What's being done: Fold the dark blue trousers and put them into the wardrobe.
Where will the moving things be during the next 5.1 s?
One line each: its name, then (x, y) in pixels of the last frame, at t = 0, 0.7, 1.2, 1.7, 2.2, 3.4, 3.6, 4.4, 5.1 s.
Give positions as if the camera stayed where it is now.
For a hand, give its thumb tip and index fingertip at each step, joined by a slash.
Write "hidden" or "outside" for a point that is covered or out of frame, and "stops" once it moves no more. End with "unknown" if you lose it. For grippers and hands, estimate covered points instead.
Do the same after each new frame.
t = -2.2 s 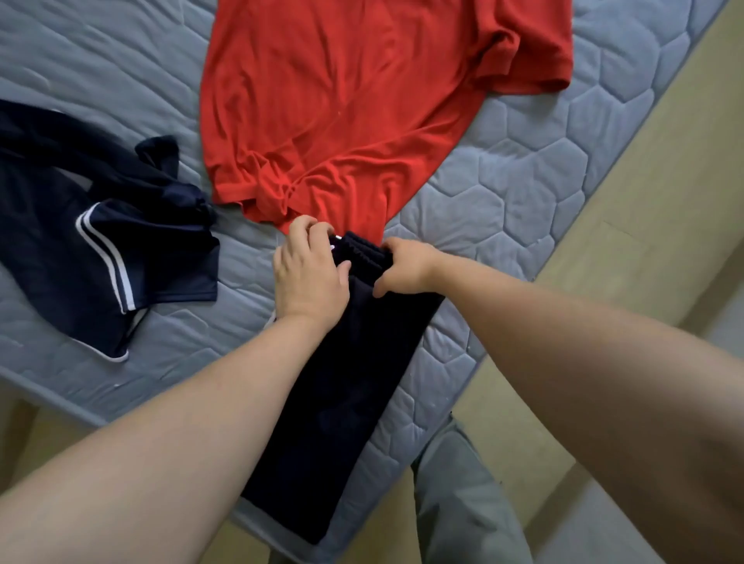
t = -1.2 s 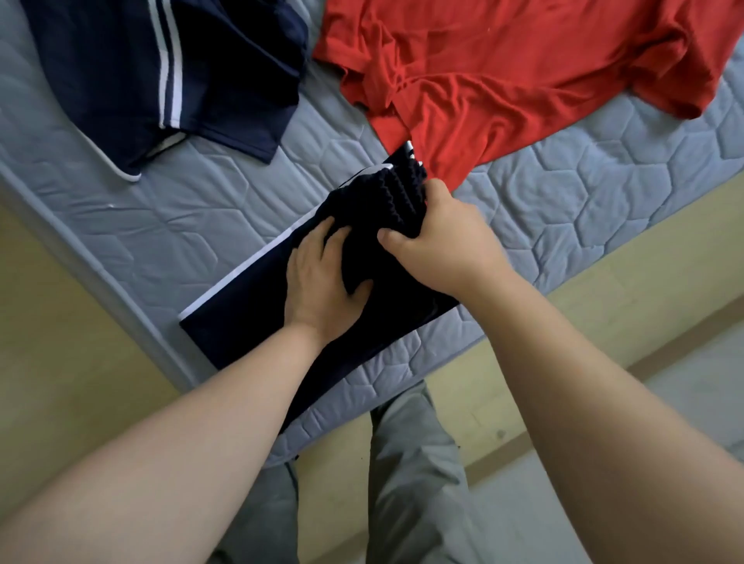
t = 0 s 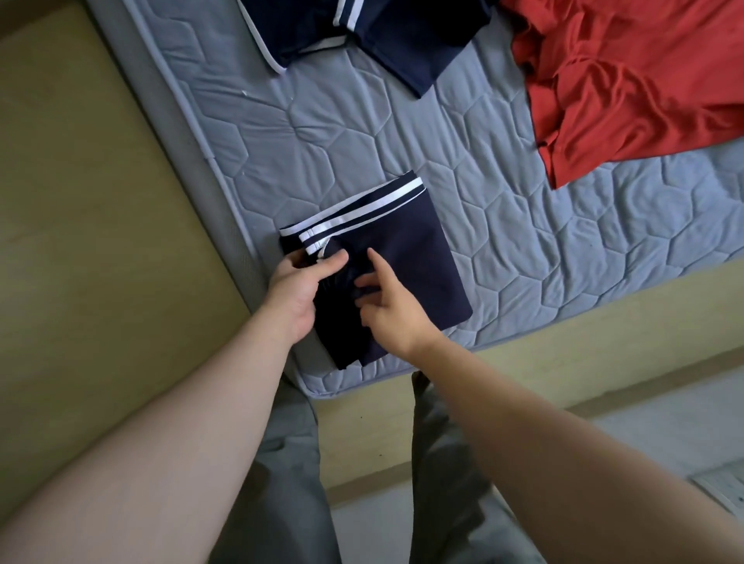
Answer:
dark blue trousers with white stripes: (389, 254) (368, 271) (363, 284) hidden hidden hidden hidden hidden hidden
left hand: (350, 259)/(339, 249) (310, 267)/(281, 269) (314, 256)/(308, 268) unknown
right hand: (365, 309)/(371, 251) (402, 235)/(419, 236) (408, 240)/(428, 244) unknown

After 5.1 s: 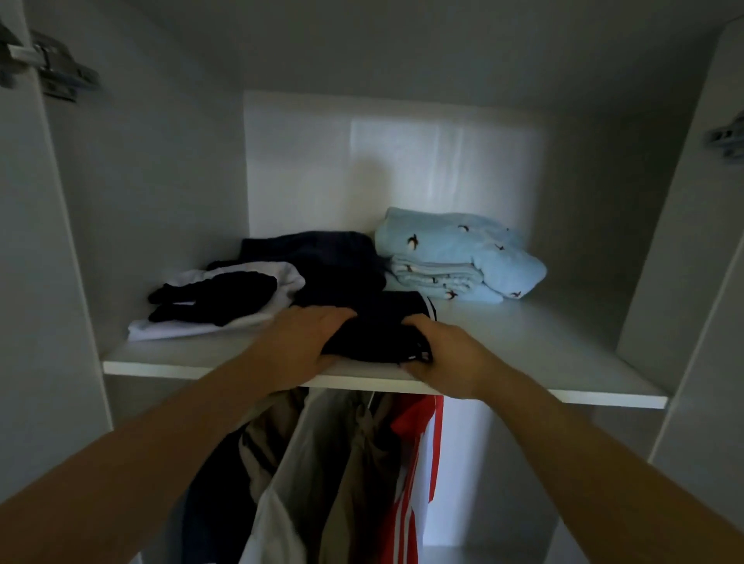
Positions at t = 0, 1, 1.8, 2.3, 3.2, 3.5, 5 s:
left hand: (349, 359)/(353, 313) (375, 344)/(366, 320) outside unknown
right hand: (399, 368)/(397, 330) (427, 330)/(418, 314) outside unknown

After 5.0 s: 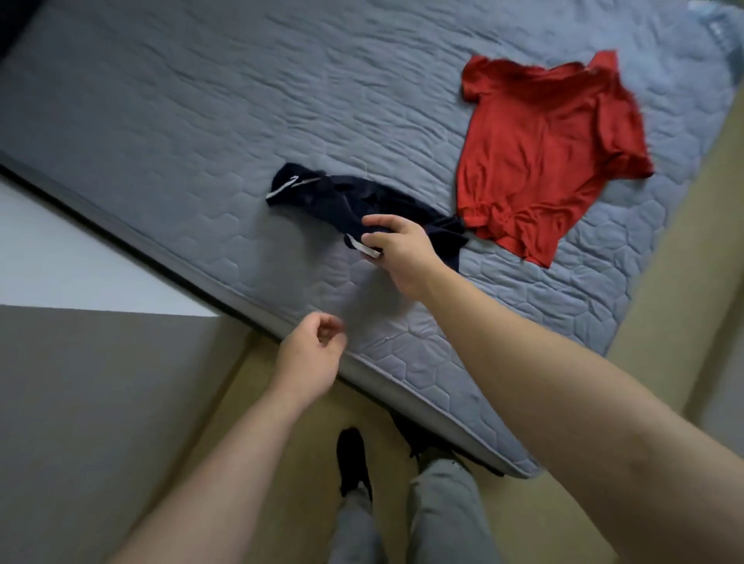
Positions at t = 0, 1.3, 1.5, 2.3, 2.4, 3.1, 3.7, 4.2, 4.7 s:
dark blue trousers with white stripes: (360, 212) (437, 264) (420, 276) (432, 344) (441, 334) (413, 260) (673, 189) outside (711, 150)
right hand: (361, 242)/(359, 225) (321, 500)/(405, 373) unknown

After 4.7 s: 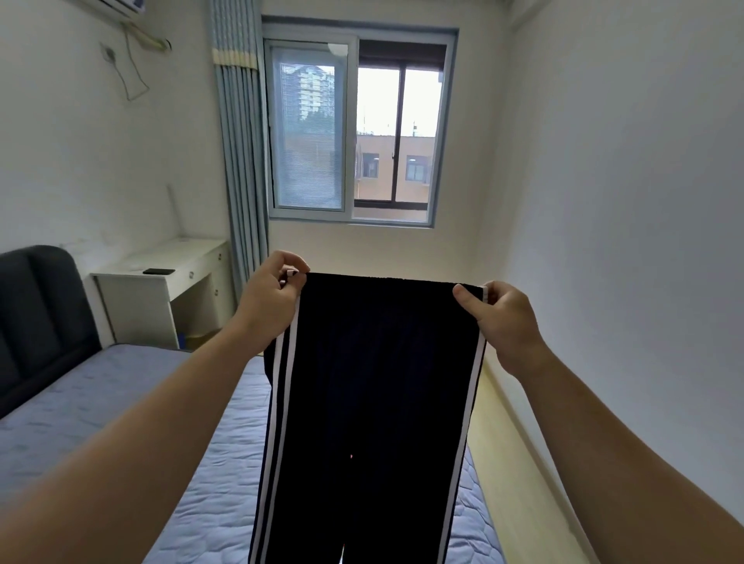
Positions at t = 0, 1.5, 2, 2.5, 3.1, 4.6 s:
dark blue trousers with white stripes: (370, 419) (354, 429) (339, 421) (333, 429) (301, 400) outside
left hand: (299, 275)/(307, 272) (348, 330)/(361, 291) (306, 306)/(317, 265) (285, 325)/(303, 311) (271, 311)/(275, 305) outside
right hand: (454, 288)/(473, 306) (373, 324)/(391, 315) (364, 308)/(395, 304) (364, 326)/(352, 324) (314, 307)/(321, 302) outside

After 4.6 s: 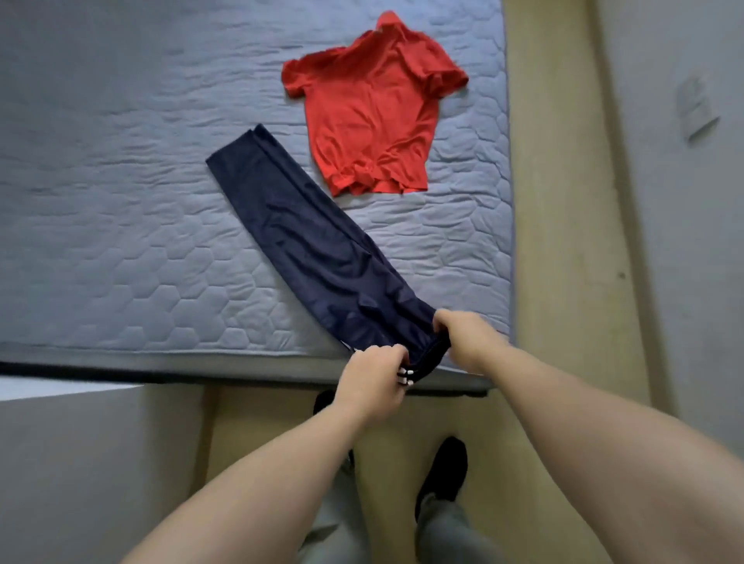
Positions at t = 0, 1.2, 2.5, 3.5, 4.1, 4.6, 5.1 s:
dark blue trousers with white stripes: (325, 254) (377, 271) (333, 252) (333, 246) (368, 265) (411, 307) (448, 339)
left hand: (399, 379)/(403, 365) (311, 253)/(313, 243) (267, 173)/(271, 163) (251, 182)/(244, 183) (310, 263)/(319, 255) (420, 354)/(435, 350) (487, 421)/(506, 419)
right hand: (458, 342)/(439, 336) (395, 301)/(397, 295) (355, 229)/(359, 224) (325, 235)/(335, 217) (333, 212)/(346, 229) (472, 310)/(466, 312) (541, 371)/(544, 369)

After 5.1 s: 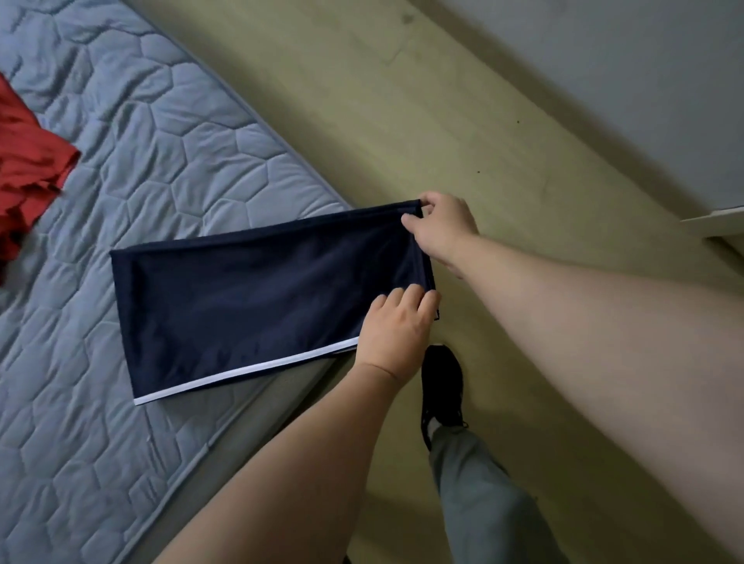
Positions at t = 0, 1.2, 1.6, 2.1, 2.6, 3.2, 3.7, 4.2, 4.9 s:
dark blue trousers with white stripes: (277, 300) (264, 341) outside hidden (137, 391) (177, 382) (215, 332) (209, 338) hidden
left hand: (411, 329)/(425, 305) (318, 273)/(327, 257) unknown
right hand: (405, 214)/(407, 207) (341, 339)/(357, 312) outside unknown

